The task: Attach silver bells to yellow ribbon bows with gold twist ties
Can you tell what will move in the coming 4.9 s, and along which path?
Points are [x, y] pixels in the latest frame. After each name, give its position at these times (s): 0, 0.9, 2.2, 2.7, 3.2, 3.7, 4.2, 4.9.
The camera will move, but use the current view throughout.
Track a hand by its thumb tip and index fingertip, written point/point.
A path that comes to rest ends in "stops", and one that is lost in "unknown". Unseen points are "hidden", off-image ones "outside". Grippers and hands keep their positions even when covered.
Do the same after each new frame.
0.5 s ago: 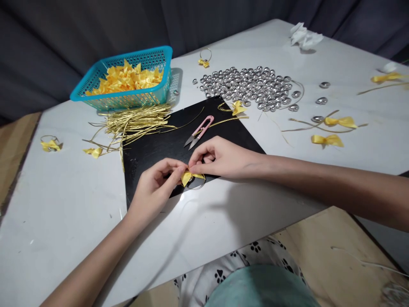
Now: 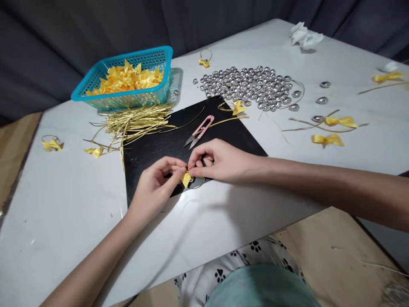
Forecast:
yellow ribbon bow with gold twist-tie loop: [190, 179] [192, 176] [195, 169] [183, 166] [184, 169] [179, 166] [178, 169] [176, 162]
pink-handled thread snips: [199, 131] [199, 131] [199, 131] [193, 136] [194, 130] [194, 151] [197, 159] [198, 151]
left hand: [188, 167]/[187, 168] [188, 169]/[186, 168] [189, 171]/[189, 172] [179, 162]/[177, 162] [177, 160]/[176, 162] [173, 157]/[170, 161] [175, 159]/[171, 163] [171, 156]/[166, 160]
right hand: [189, 173]/[190, 172] [196, 164]/[197, 168] [251, 50]/[252, 55] [202, 127]/[192, 126] [208, 123]/[198, 125] [195, 157]/[212, 158] [198, 164]/[217, 160] [201, 156]/[221, 153]

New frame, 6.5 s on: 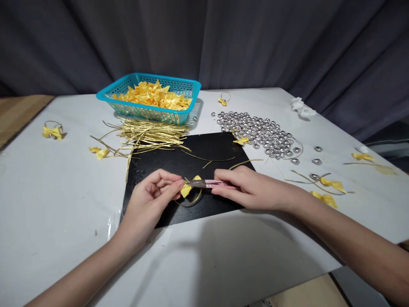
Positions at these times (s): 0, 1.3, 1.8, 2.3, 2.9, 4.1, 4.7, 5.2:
yellow ribbon bow with gold twist-tie loop: [189, 188] [192, 187] [191, 188] [193, 187] [195, 189] [196, 195] [198, 195] [196, 192]
pink-handled thread snips: [208, 184] [210, 181] [209, 186] [213, 173] [220, 168] [225, 168] [225, 168] [219, 165]
left hand: [189, 181]/[180, 183] [188, 181]/[183, 182] [190, 184]/[184, 184] [187, 182]/[182, 182] [192, 184]/[184, 184] [199, 194]/[186, 190] [196, 192]/[187, 190] [188, 188]/[189, 194]
right hand: [212, 191]/[227, 194] [214, 188]/[231, 192] [214, 194]/[232, 193] [216, 179]/[231, 185] [217, 175]/[219, 165] [197, 197]/[197, 192] [213, 173]/[214, 180] [219, 168]/[222, 165]

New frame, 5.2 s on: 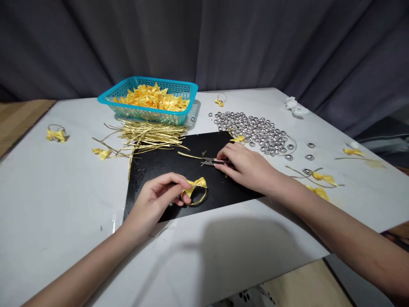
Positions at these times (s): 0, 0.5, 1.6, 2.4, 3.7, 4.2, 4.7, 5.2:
yellow ribbon bow with gold twist-tie loop: [196, 187] [195, 187] [194, 194] [194, 195] [193, 193] [194, 195] [194, 195] [194, 191]
pink-handled thread snips: [217, 162] [215, 150] [213, 187] stops
left hand: [188, 184]/[188, 189] [190, 182]/[189, 183] [191, 186]/[184, 181] [191, 186]/[182, 180] [192, 184]/[181, 181] [192, 187]/[181, 182] [191, 188]/[180, 181] [192, 184]/[177, 181]
right hand: [217, 165]/[220, 163] [218, 153]/[215, 152] [211, 193]/[221, 196] [211, 193]/[220, 199] [211, 194]/[220, 197] [210, 194]/[219, 198] [211, 194]/[220, 198] [211, 191]/[220, 197]

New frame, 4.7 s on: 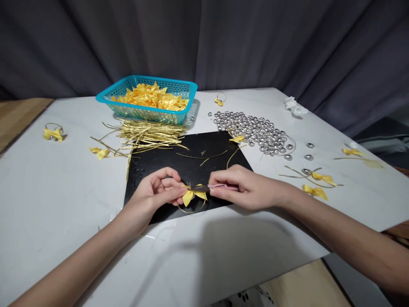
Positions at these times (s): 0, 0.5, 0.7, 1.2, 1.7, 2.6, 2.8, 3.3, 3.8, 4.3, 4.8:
pink-handled thread snips: [212, 187] [212, 185] [212, 185] [212, 185] [213, 184] [211, 186] [212, 180] [212, 163] [219, 162] stops
left hand: [190, 188]/[179, 181] [190, 184]/[175, 181] [190, 183]/[176, 180] [191, 186]/[176, 181] [190, 185]/[175, 181] [192, 186]/[174, 183] [191, 185]/[175, 182] [193, 189]/[178, 182] [195, 192]/[180, 184] [196, 194]/[181, 187] [199, 203]/[188, 192]
right hand: [210, 194]/[219, 198] [210, 191]/[219, 197] [210, 190]/[219, 196] [210, 193]/[220, 196] [209, 189]/[220, 195] [209, 193]/[219, 197] [210, 185]/[220, 193] [212, 167]/[217, 168] [201, 196]/[194, 194] [201, 197]/[198, 189] [205, 194]/[201, 199]

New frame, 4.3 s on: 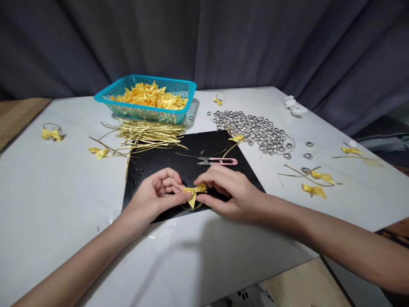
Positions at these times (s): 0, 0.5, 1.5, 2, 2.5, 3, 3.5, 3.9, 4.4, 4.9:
yellow ribbon bow with gold twist-tie loop: [194, 194] [195, 200] [196, 198] [195, 201] [198, 197] [195, 195] [194, 194] [196, 188] [198, 178] [193, 176]
left hand: [195, 193]/[180, 187] [198, 202]/[187, 191] [195, 196]/[186, 189] [196, 198]/[186, 191] [196, 199]/[187, 192] [193, 190]/[189, 188] [197, 196]/[194, 196] [197, 188]/[196, 199] [193, 183]/[188, 194] [180, 179]/[175, 184]
right hand: [200, 196]/[197, 188] [204, 193]/[200, 198] [207, 188]/[207, 194] [201, 197]/[197, 194] [208, 183]/[211, 190] [199, 194]/[196, 188] [198, 192]/[194, 188] [199, 183]/[196, 181] [201, 178]/[192, 172] [210, 177]/[204, 163]

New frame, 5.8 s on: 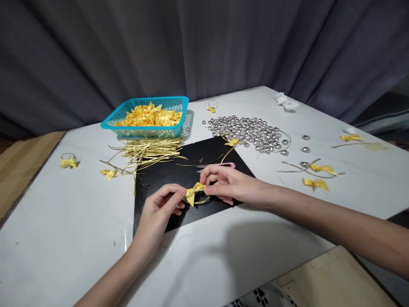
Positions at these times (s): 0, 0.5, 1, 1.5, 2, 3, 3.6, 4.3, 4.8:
yellow ribbon bow with gold twist-tie loop: [194, 193] [192, 191] [185, 187] [184, 188] [186, 189] [187, 185] [189, 187] stops
pink-handled thread snips: [217, 165] [210, 165] [208, 161] [205, 188] [205, 190] [207, 192] stops
left hand: [189, 189]/[187, 193] [186, 186]/[184, 195] [181, 182]/[175, 199] [180, 183]/[174, 199] [181, 183]/[177, 199] [181, 187]/[179, 196] stops
right hand: [201, 186]/[201, 183] [210, 167]/[209, 165] [209, 165]/[207, 161] [203, 195]/[205, 193] [201, 197]/[208, 198] stops

